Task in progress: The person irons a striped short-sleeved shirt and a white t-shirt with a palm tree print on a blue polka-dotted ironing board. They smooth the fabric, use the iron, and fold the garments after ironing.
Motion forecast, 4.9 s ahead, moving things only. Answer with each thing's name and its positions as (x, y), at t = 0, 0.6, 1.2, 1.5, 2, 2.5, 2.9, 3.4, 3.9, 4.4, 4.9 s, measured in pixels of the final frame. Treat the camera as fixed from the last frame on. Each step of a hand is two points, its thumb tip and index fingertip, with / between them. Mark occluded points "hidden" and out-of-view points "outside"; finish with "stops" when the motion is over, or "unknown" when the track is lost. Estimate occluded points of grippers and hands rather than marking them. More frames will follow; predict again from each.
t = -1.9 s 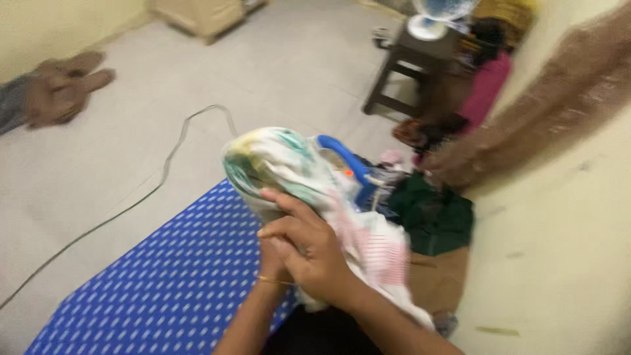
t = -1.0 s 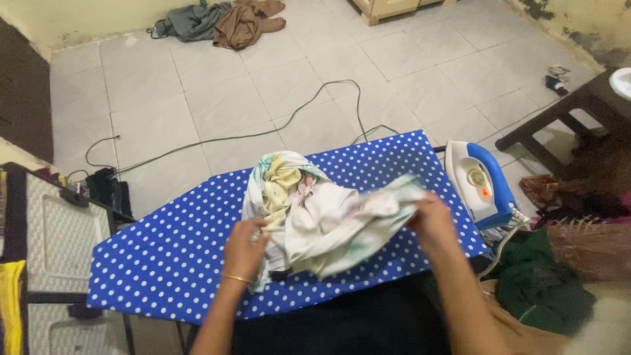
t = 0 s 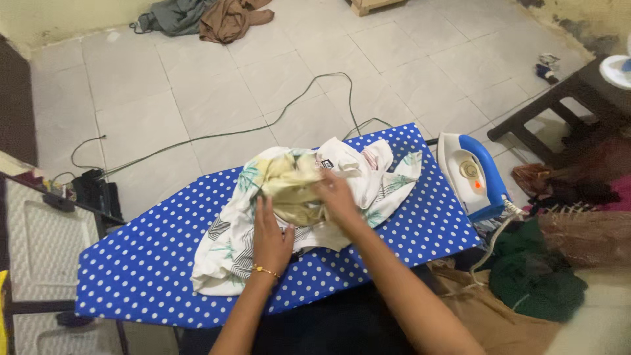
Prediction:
white palm-print t-shirt: (296, 225) (293, 208) (295, 207) (289, 203) (280, 154) (296, 213) (298, 213) (294, 210) (296, 208) (298, 214) (294, 208)
pale yellow cloth: (293, 189) (489, 281) hidden hidden hidden hidden hidden hidden hidden hidden hidden
left hand: (290, 227)/(268, 199) (335, 222)/(341, 199) (305, 227)/(301, 217) (302, 236)/(298, 226) (231, 147)/(234, 142) (278, 267)/(280, 254) (312, 243)/(308, 236) (377, 180)/(371, 175) (378, 173)/(369, 168) (367, 187)/(357, 181) (355, 185)/(358, 180)
right hand: (314, 185)/(311, 175) (531, 224)/(549, 208) (417, 201)/(416, 191) (398, 193)/(395, 183) (338, 122)/(331, 122) (404, 205)/(408, 208) (406, 219)/(421, 223) (403, 220)/(413, 205) (400, 218)/(402, 196) (391, 208)/(401, 187) (401, 202)/(406, 190)

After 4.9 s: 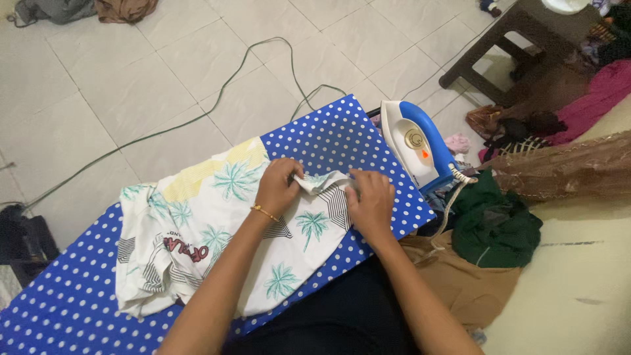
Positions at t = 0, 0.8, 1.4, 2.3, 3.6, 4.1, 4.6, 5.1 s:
blue and white iron: (418, 144) (418, 144) (418, 144) (418, 144) (410, 133) (313, 220) (319, 197) (339, 192)
left hand: (296, 180)/(298, 175) (324, 215)/(291, 182) (313, 180)/(334, 179) (314, 147)/(320, 145) (298, 200)/(303, 182) (274, 179)/(271, 175) (270, 176)/(265, 172) (268, 177)/(263, 173)
right hand: (348, 190)/(351, 176) (339, 159)/(345, 157) (355, 188)/(357, 184) (365, 188)/(368, 173) (411, 129)/(425, 117) (318, 220)/(299, 191) (321, 193)/(302, 166) (343, 190)/(327, 161)

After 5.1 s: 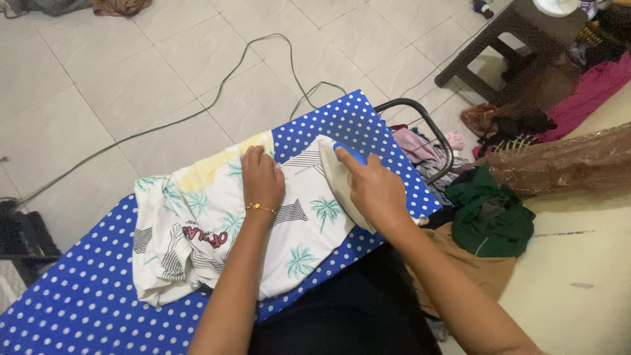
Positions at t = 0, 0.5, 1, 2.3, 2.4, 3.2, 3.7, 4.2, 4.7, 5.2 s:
blue and white iron: (350, 179) (354, 188) (336, 159) (371, 205) (371, 206) (343, 185) (315, 188) (337, 188) (336, 152) (337, 146)
left hand: (277, 166)/(272, 162) (276, 167)/(271, 164) (280, 168)/(271, 163) (320, 272)/(314, 271) (320, 273)/(317, 270) (283, 169)/(280, 156) (276, 167)/(272, 163) (275, 168)/(271, 165) (353, 216)/(354, 209) (394, 221)/(380, 189)
right hand: (354, 177)/(339, 149) (358, 185)/(363, 170) (339, 149)/(345, 136) (382, 206)/(376, 195) (380, 202)/(376, 194) (337, 176)/(350, 166) (304, 171)/(314, 146) (324, 178)/(339, 166) (325, 149)/(340, 130) (327, 144)/(340, 125)

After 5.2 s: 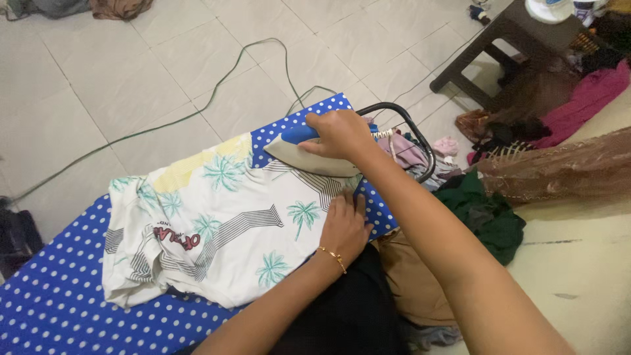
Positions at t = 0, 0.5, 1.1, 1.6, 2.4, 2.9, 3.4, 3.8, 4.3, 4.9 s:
white palm-print t-shirt: (225, 217) (227, 218) (222, 216) (217, 217) (221, 221) (221, 220) (217, 214) (218, 215) (210, 207) (196, 209)
blue and white iron: (314, 150) (316, 151) (317, 193) (296, 172) (283, 185) (294, 215) (312, 183) (347, 138) (355, 141) (355, 141)
left hand: (371, 226)/(357, 194) (368, 236)/(368, 204) (305, 247)/(310, 236) (262, 196)/(249, 166) (261, 196)/(247, 168) (259, 197)/(244, 169) (285, 244)/(277, 230) (291, 254)/(286, 246) (272, 245)/(264, 220) (184, 220)/(191, 209)
right hand: (303, 147)/(317, 128) (303, 150)/(317, 131) (304, 194)/(325, 178) (290, 156)/(308, 146) (277, 162)/(284, 138) (289, 206)/(294, 179) (306, 165)/(311, 143) (342, 117)/(347, 96) (322, 211)/(320, 207) (309, 213)/(305, 206)

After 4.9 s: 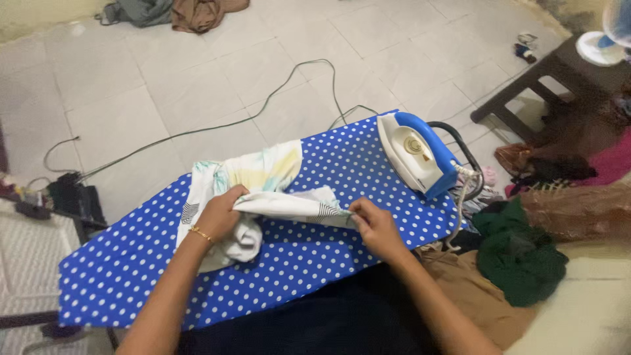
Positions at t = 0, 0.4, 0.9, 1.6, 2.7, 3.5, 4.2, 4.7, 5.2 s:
white palm-print t-shirt: (254, 199) (254, 253) (280, 231) (268, 238) (269, 240) (266, 240) (257, 247) stops
blue and white iron: (417, 153) (417, 153) (417, 153) (350, 214) (323, 217) (353, 214) (352, 190) (353, 191) (356, 205)
left hand: (241, 208)/(248, 200) (273, 317)/(273, 316) (284, 179)/(276, 177) (280, 173)/(268, 171) (279, 168)/(270, 169) (276, 168)/(268, 170) (334, 259)/(342, 251) (356, 254)/(355, 251) (312, 254)/(312, 249)
right hand: (355, 219)/(351, 212) (371, 224)/(365, 223) (395, 161)/(393, 159) (353, 206)/(346, 175) (333, 223)/(333, 193) (363, 216)/(359, 204) (357, 182)/(362, 172) (356, 182)/(363, 173) (362, 200)/(364, 190)

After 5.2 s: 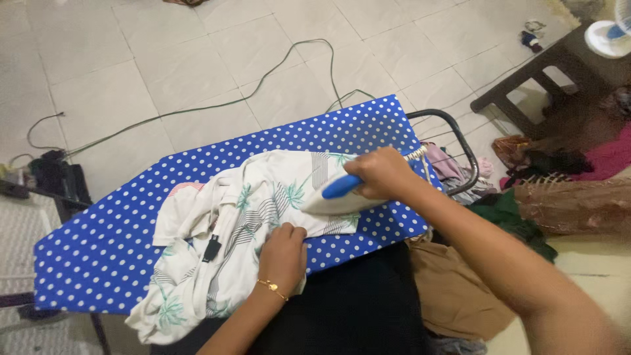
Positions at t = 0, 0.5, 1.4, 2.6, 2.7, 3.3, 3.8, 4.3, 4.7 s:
white palm-print t-shirt: (248, 233) (252, 232) (253, 236) (251, 238) (250, 237) (254, 226) (262, 226) (258, 229) (251, 218)
blue and white iron: (350, 192) (353, 203) (333, 194) (346, 214) (346, 204) (427, 151) (449, 147) (434, 154) (434, 154)
left hand: (304, 242)/(304, 237) (294, 203)/(275, 172) (285, 209)/(267, 175) (277, 211)/(266, 178) (282, 209)/(267, 176) (345, 222)/(339, 184) (312, 240)/(307, 208) (215, 275)/(204, 273) (263, 227)/(272, 221)
right hand: (356, 187)/(358, 176) (368, 200)/(366, 191) (348, 190)/(348, 182) (350, 213)/(359, 205) (348, 200)/(354, 195) (433, 136)/(435, 130) (449, 138)/(466, 132) (274, 234)/(281, 233) (271, 271)/(267, 251)

